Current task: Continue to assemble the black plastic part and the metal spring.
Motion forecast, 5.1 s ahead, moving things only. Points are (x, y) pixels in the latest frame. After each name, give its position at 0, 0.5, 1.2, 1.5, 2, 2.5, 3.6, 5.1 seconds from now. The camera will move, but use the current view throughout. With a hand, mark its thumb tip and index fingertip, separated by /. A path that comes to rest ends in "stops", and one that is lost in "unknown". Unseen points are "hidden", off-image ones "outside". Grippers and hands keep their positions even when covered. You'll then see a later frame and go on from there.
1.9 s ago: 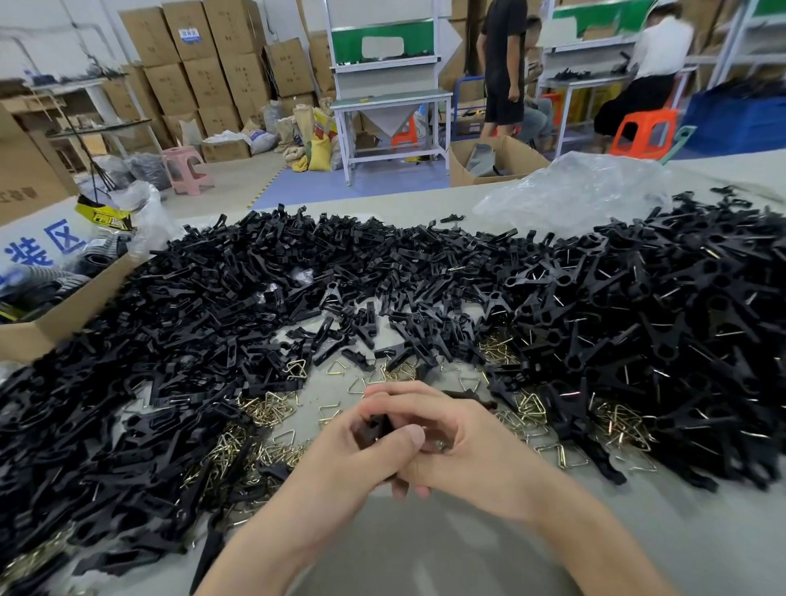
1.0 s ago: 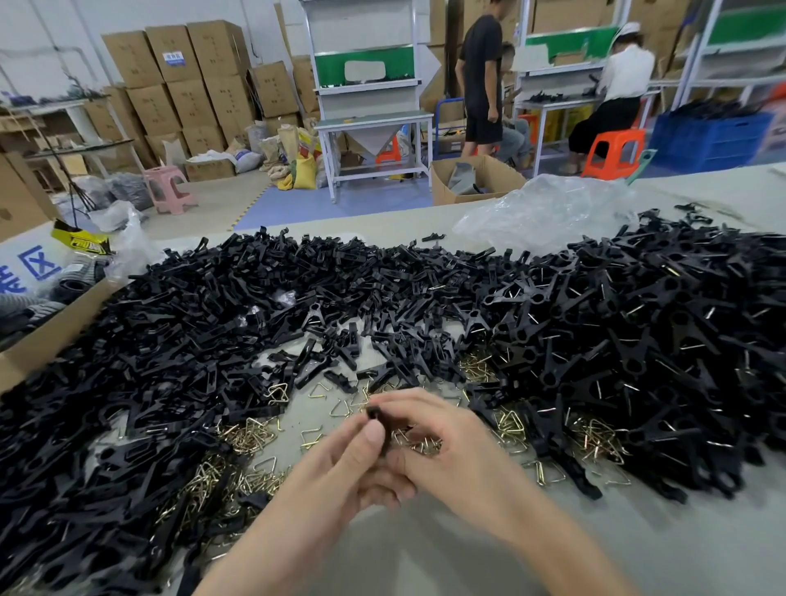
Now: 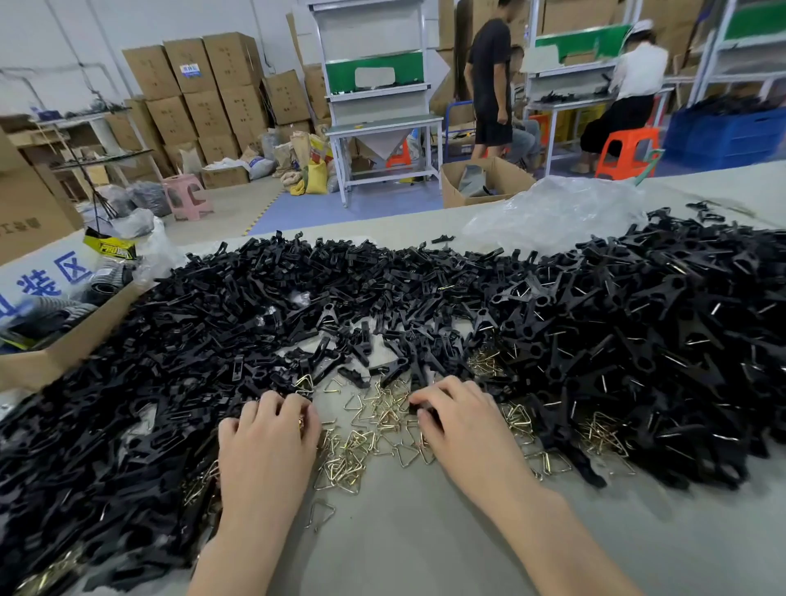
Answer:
black plastic clip half: hidden (254, 410) (323, 409) (348, 404) (362, 395) (358, 396) (375, 403) (386, 419)
black plastic clip half: (424, 409) (422, 413) (424, 378) (408, 384) (394, 391) (395, 388) (388, 402) (393, 405)
left hand: (305, 408)/(291, 423) (265, 371)/(285, 375) (314, 396)/(330, 369) (353, 401)/(331, 351) (370, 403)/(353, 358) (369, 411)/(370, 380) (386, 418)/(394, 387) (382, 431)/(393, 385)
right hand: (418, 403)/(408, 389) (410, 410)/(402, 397) (400, 392)/(404, 380) (391, 397)/(384, 384) (384, 411)/(372, 388) (382, 402)/(374, 382) (384, 413)/(368, 413) (395, 408)/(380, 384)

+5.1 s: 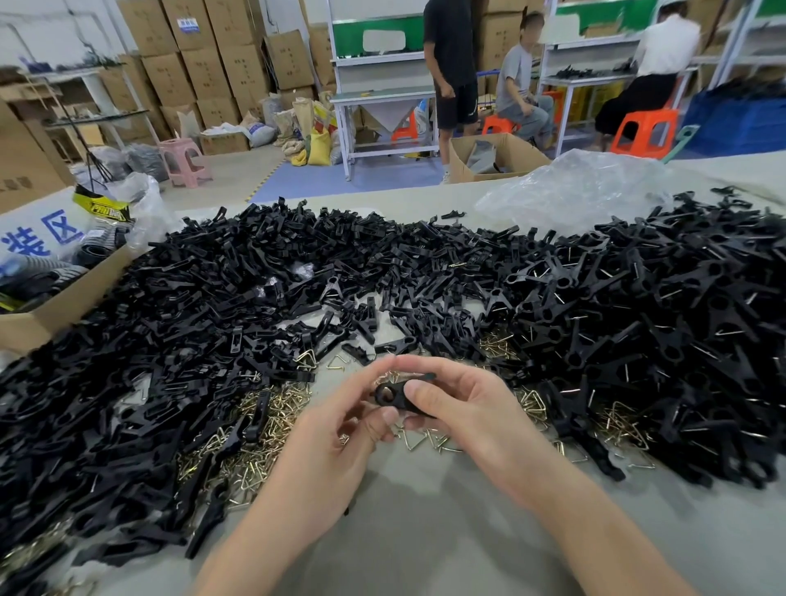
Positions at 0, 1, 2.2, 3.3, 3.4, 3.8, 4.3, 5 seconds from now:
black plastic clip half: (395, 399) (358, 368) (388, 387) hidden hidden (430, 448) (426, 461) (429, 468)
black plastic clip half: (404, 385) (354, 355) (388, 371) (426, 407) (427, 402) (428, 411) (424, 421) (412, 439)
brass wire spring: hidden (412, 401) (413, 370) hidden hidden hidden hidden hidden
left hand: (391, 411)/(406, 364) (355, 381)/(360, 354) (379, 401)/(391, 368) (398, 420)/(428, 389) (398, 419)/(430, 387) (403, 428)/(437, 396) (430, 458)/(439, 407) (438, 453)/(430, 431)
right hand: (405, 388)/(390, 362) (405, 406)/(412, 407) (424, 376)/(412, 365) (383, 423)/(361, 397) (387, 415)/(364, 400) (384, 417)/(358, 402) (378, 439)/(361, 439) (417, 409)/(383, 460)

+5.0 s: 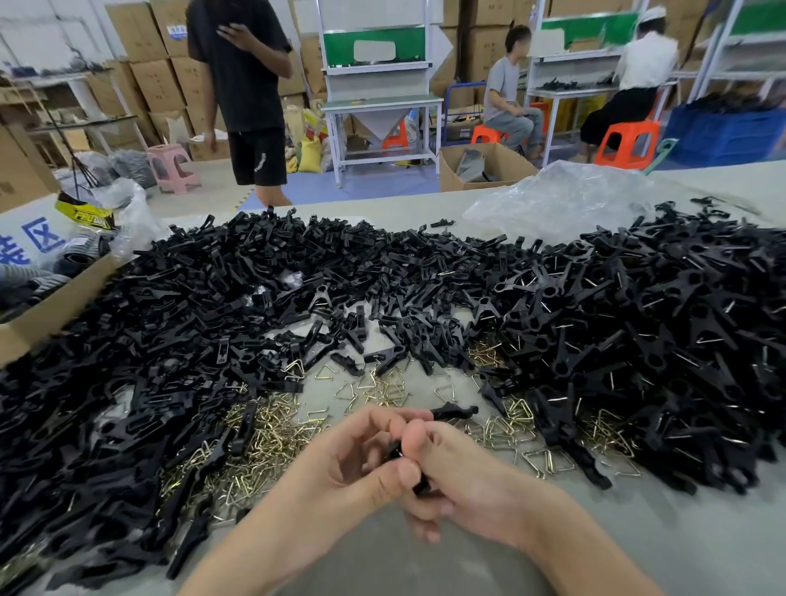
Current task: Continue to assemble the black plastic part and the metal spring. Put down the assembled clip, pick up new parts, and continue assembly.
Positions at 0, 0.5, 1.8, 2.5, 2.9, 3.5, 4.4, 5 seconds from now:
black plastic clip half: (416, 482) (377, 466) (372, 446) hidden hidden hidden hidden hidden
black plastic clip half: (399, 452) (382, 459) (390, 432) hidden hidden hidden hidden hidden
black plastic clip half: hidden hidden hidden hidden (264, 394) (254, 397) (320, 391) (360, 381)
black plastic clip half: hidden hidden hidden hidden (425, 360) (431, 378) (390, 385) (377, 380)
left hand: (424, 467)/(417, 443) (423, 472)/(397, 476) (384, 410)/(397, 403) (353, 420)/(345, 397) (284, 424)/(282, 403) (273, 365)/(288, 362) (329, 393)/(328, 352) (352, 401)/(356, 362)
right hand: (403, 422)/(370, 473) (370, 497)/(370, 488) (381, 434)/(348, 442) (426, 344)/(428, 307) (422, 363)/(425, 343) (422, 380)/(431, 372) (388, 404)/(385, 348) (367, 410)/(370, 350)

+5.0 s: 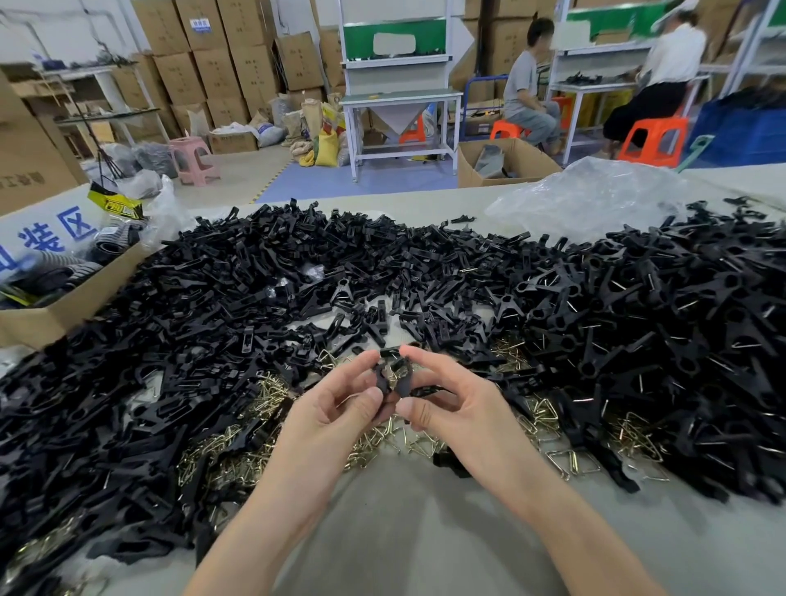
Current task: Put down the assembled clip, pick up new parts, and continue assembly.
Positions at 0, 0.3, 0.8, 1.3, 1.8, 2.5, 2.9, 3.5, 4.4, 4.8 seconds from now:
black plastic clip half: (384, 375) (387, 379) (386, 380) (389, 382) (393, 403) (346, 358) (350, 362) (352, 363) (395, 381) (397, 390)
black plastic clip half: (403, 375) (400, 379) (402, 378) (402, 382) (393, 386) (343, 346) (346, 349) (348, 351) (392, 366) (403, 371)
brass wire spring: hidden hidden hidden hidden hidden hidden (394, 427) (403, 379) (413, 368) (414, 375)
left hand: (377, 394)/(381, 356) (379, 394)/(384, 366) (375, 391)/(384, 360) (383, 396)/(391, 365) (391, 402)/(390, 365) (339, 369)/(325, 350) (343, 372)/(330, 354) (347, 370)/(335, 355) (386, 388)/(379, 365) (384, 396)/(393, 366)
right hand: (393, 404)/(396, 344) (391, 406)/(394, 346) (389, 404)/(392, 348) (389, 407)/(392, 347) (406, 396)/(389, 373) (382, 431)/(379, 399) (381, 433)/(381, 415) (406, 385)/(403, 386) (418, 371)/(405, 374) (413, 384)/(373, 361)

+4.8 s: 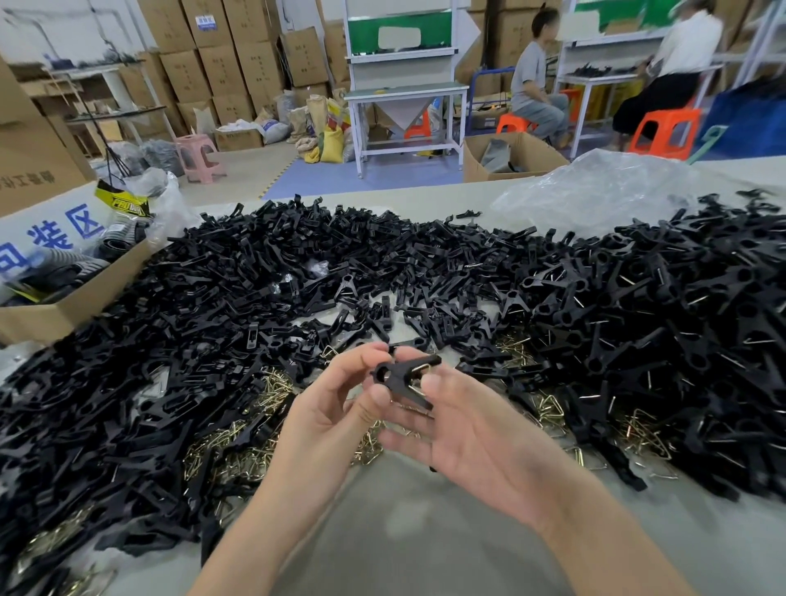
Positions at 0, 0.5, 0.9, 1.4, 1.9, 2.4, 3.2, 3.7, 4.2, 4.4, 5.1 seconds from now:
black plastic clip half: (400, 386) (441, 450) (433, 447) (430, 449) (509, 284) hidden hidden hidden hidden hidden hidden
black plastic clip half: (407, 367) (451, 412) (439, 408) (436, 410) (512, 275) hidden hidden hidden hidden hidden hidden
black plastic clip half: hidden hidden hidden (435, 382) (435, 382) (430, 386) (429, 361) (433, 360) (428, 356) (420, 356) (397, 364)
black plastic clip half: hidden hidden hidden hidden hidden hidden hidden (356, 385) (356, 381) (364, 372) (386, 392)
left hand: (387, 392)/(397, 362) (410, 416)/(428, 393) (409, 432)/(414, 347) (417, 431)/(434, 392) (380, 391)/(368, 342) (318, 406)/(304, 392) (289, 354)/(303, 338) (311, 396)/(312, 382) (337, 402)/(347, 382) (340, 380)/(363, 370) (379, 377)/(389, 358)
right hand: (416, 380)/(377, 357) (392, 413)/(364, 372) (381, 401)/(365, 387) (381, 400)/(362, 387) (530, 288)/(500, 282) (420, 392)/(420, 372) (416, 374)/(424, 357) (417, 367)/(433, 349) (420, 365)/(419, 344) (412, 368)/(411, 356) (398, 388)/(394, 356)

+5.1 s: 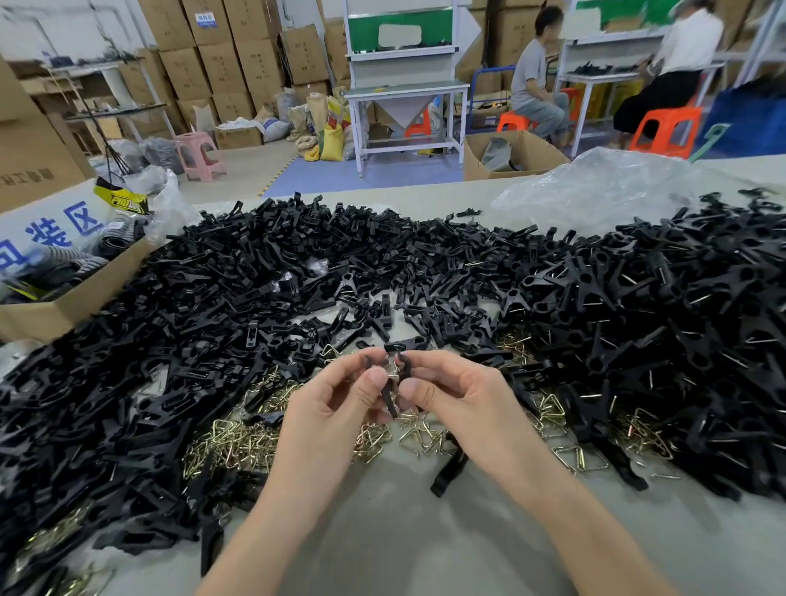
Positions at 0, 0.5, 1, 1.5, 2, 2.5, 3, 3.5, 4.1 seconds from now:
black plastic clip half: (397, 362) (398, 376) (396, 378) (397, 385) (358, 357) (360, 358) (395, 365) (399, 376) (400, 374)
black plastic clip half: (386, 391) (385, 394) (388, 399) (386, 393) (356, 369) (358, 369) (393, 382) (399, 391) (399, 390)
brass wire spring: hidden hidden hidden hidden (411, 428) (410, 423) (423, 370) (420, 381) (419, 385)
left hand: (378, 376)/(389, 356) (381, 377)/(398, 356) (386, 380)/(404, 359) (381, 381)/(388, 362) (348, 360)/(346, 347) (350, 361)/(348, 350) (394, 391)/(381, 369) (399, 400)/(391, 380) (400, 395)/(390, 373)
right hand: (398, 387)/(394, 355) (394, 390)/(386, 359) (405, 387)/(398, 367) (412, 374)/(394, 353) (399, 433)/(404, 414) (403, 422)/(414, 428) (442, 359)/(441, 352) (423, 373)/(416, 379) (432, 379)/(419, 385)

